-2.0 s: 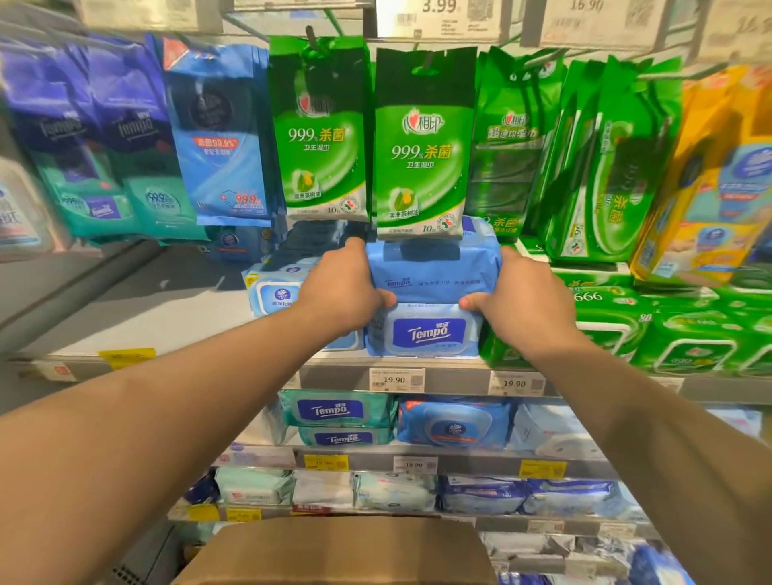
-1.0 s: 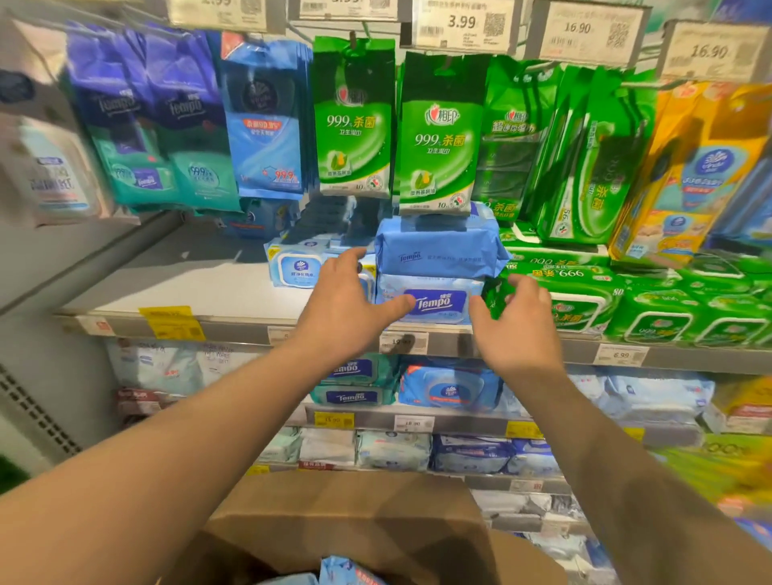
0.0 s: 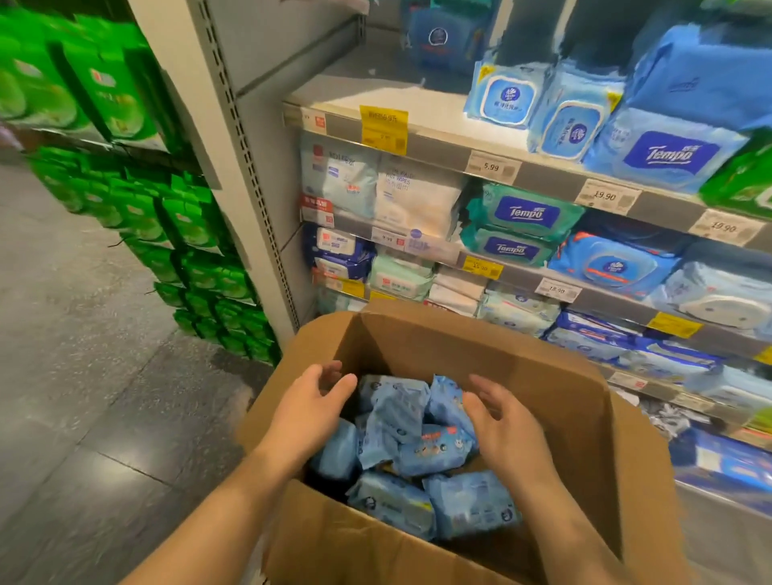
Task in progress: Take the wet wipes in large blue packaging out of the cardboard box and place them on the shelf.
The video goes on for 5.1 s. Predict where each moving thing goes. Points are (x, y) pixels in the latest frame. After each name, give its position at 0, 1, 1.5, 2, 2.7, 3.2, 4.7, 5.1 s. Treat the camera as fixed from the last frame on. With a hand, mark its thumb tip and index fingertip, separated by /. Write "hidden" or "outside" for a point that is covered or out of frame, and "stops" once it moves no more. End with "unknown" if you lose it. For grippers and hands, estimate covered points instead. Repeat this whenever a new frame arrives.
small light blue wipes pack with white lid: (396, 416) (396, 416) (390, 413) (412, 371) (373, 277) (400, 202) (515, 125) (502, 105)
left hand: (350, 372)/(339, 362) (340, 382)/(345, 382) (353, 385)/(359, 387) (382, 359)/(380, 349) (333, 252)/(346, 246) (355, 179)/(362, 164) (477, 91)/(472, 89) (452, 63)/(453, 51)
right hand: (467, 392)/(469, 373) (379, 433)/(406, 411) (377, 426)/(402, 391) (419, 368)/(425, 371) (326, 267)/(362, 260) (368, 169)/(427, 190) (474, 119)/(520, 99) (471, 121)/(495, 90)

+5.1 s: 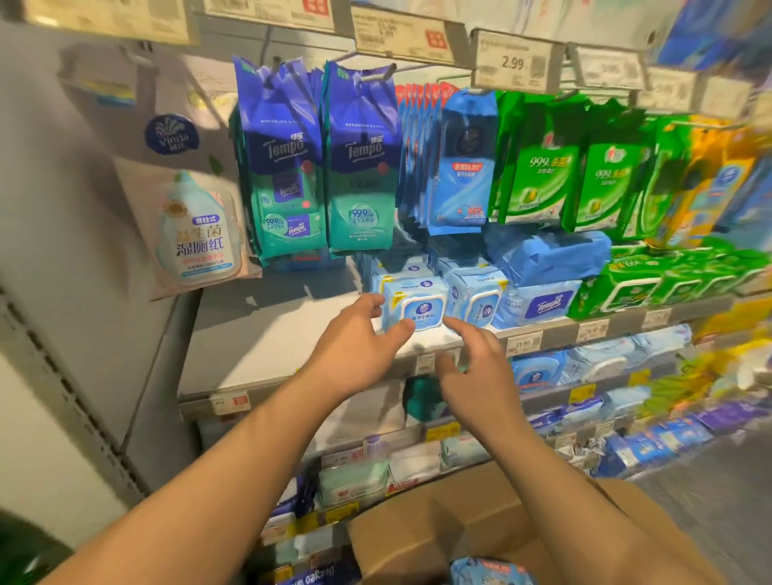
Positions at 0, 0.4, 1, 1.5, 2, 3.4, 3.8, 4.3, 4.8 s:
small light blue wipes pack with white lid: outside outside outside outside outside outside outside (589, 542) (612, 509)
left hand: (411, 319)/(386, 296) (486, 462)/(465, 423) outside outside outside outside outside/(526, 550) (578, 548)/(512, 501) (612, 549)/(522, 476)
right hand: (440, 354)/(443, 319) (524, 463)/(525, 411) outside outside outside outside outside (628, 568)/(590, 562) (612, 545)/(589, 459)

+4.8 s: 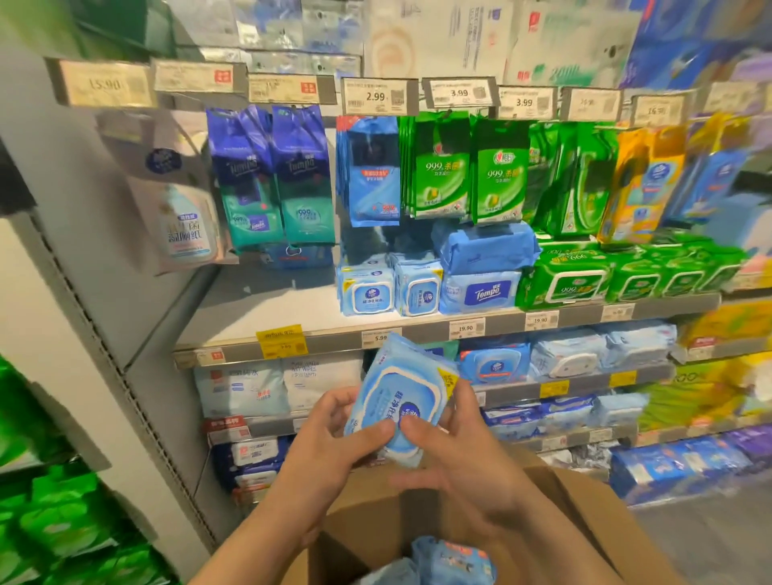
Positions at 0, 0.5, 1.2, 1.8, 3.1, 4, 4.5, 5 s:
small light blue wipes pack with white lid: (401, 400) (385, 378) (375, 313) (371, 296) (372, 304) stops
left hand: (397, 427)/(374, 394) (386, 385)/(368, 328) (367, 321)/(356, 299) (363, 303)/(351, 279) (374, 405)/(352, 376) (370, 582)/outside outside (340, 576)/outside
right hand: (394, 423)/(418, 380) (390, 400)/(397, 348) (392, 323)/(404, 291) (384, 302)/(400, 278) (408, 407)/(412, 383) outside outside outside

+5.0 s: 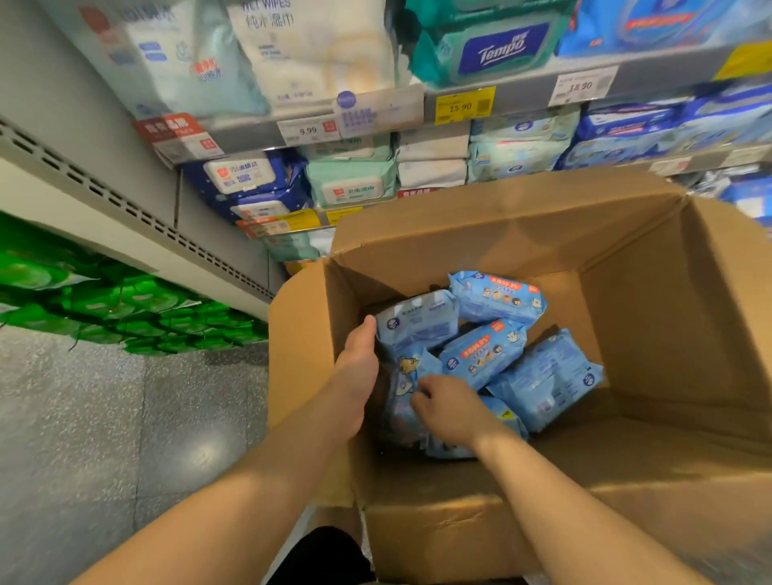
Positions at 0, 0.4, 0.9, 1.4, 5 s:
large blue Vinda cartoon wipes pack: (408, 392) (476, 320) (487, 226) outside outside
left hand: (368, 318)/(371, 324) (373, 291)/(379, 294) (396, 229)/(394, 205) outside outside
right hand: (415, 393)/(422, 408) (540, 336)/(527, 354) (609, 274)/(574, 253) outside outside

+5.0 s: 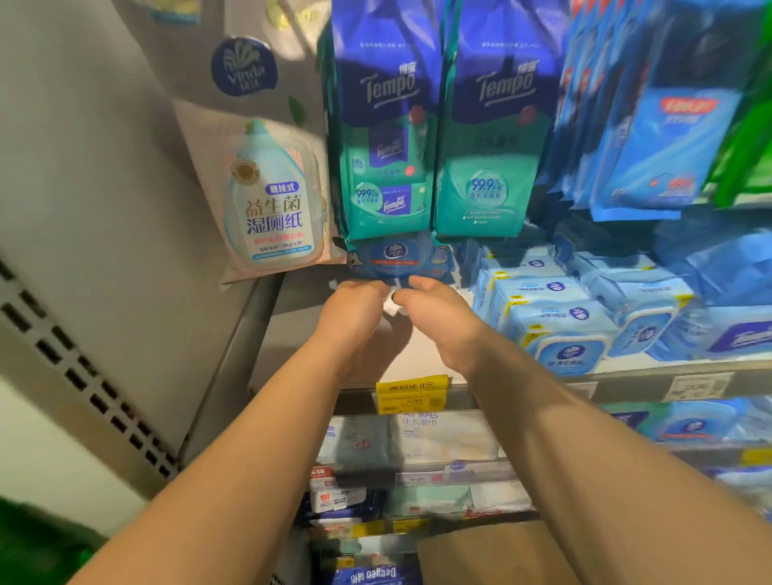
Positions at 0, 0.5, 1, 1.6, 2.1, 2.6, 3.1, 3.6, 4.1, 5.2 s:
left hand: (384, 287)/(387, 291) (422, 358)/(401, 318) outside outside outside outside outside outside outside (505, 508)/(484, 463)
right hand: (396, 298)/(409, 277) (490, 380)/(494, 329) outside outside outside outside outside outside outside (527, 543)/(497, 507)

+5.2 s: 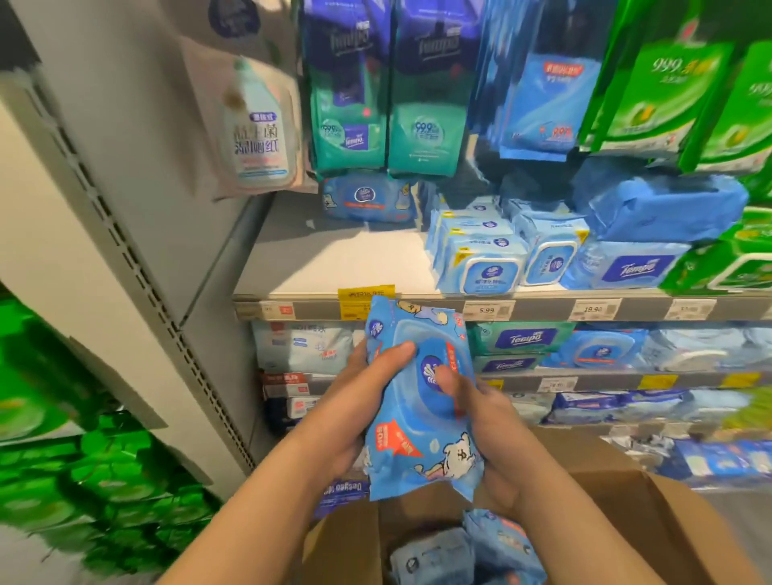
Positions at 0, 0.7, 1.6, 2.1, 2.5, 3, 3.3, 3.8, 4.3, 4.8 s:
large blue Vinda cartoon wipes pack: (419, 398) (353, 259) (361, 231) (363, 220) (366, 213) (366, 213) (368, 212) (364, 213) (364, 213) hidden
left hand: (413, 350)/(411, 339) (359, 298)/(342, 263) (342, 259)/(335, 233) (343, 234)/(327, 236) (345, 241)/(349, 228) (349, 218)/(346, 228) (352, 213)/(348, 229) (274, 222)/(313, 225) (339, 408)/(386, 399) (449, 532)/(464, 528)
right hand: (428, 375)/(418, 368) (375, 270)/(362, 268) (378, 256)/(381, 245) (373, 240)/(391, 231) (374, 239)/(393, 220) (377, 243)/(396, 222) (371, 241)/(395, 222) (385, 259)/(387, 234) (456, 438)/(461, 400) (563, 571)/(559, 541)

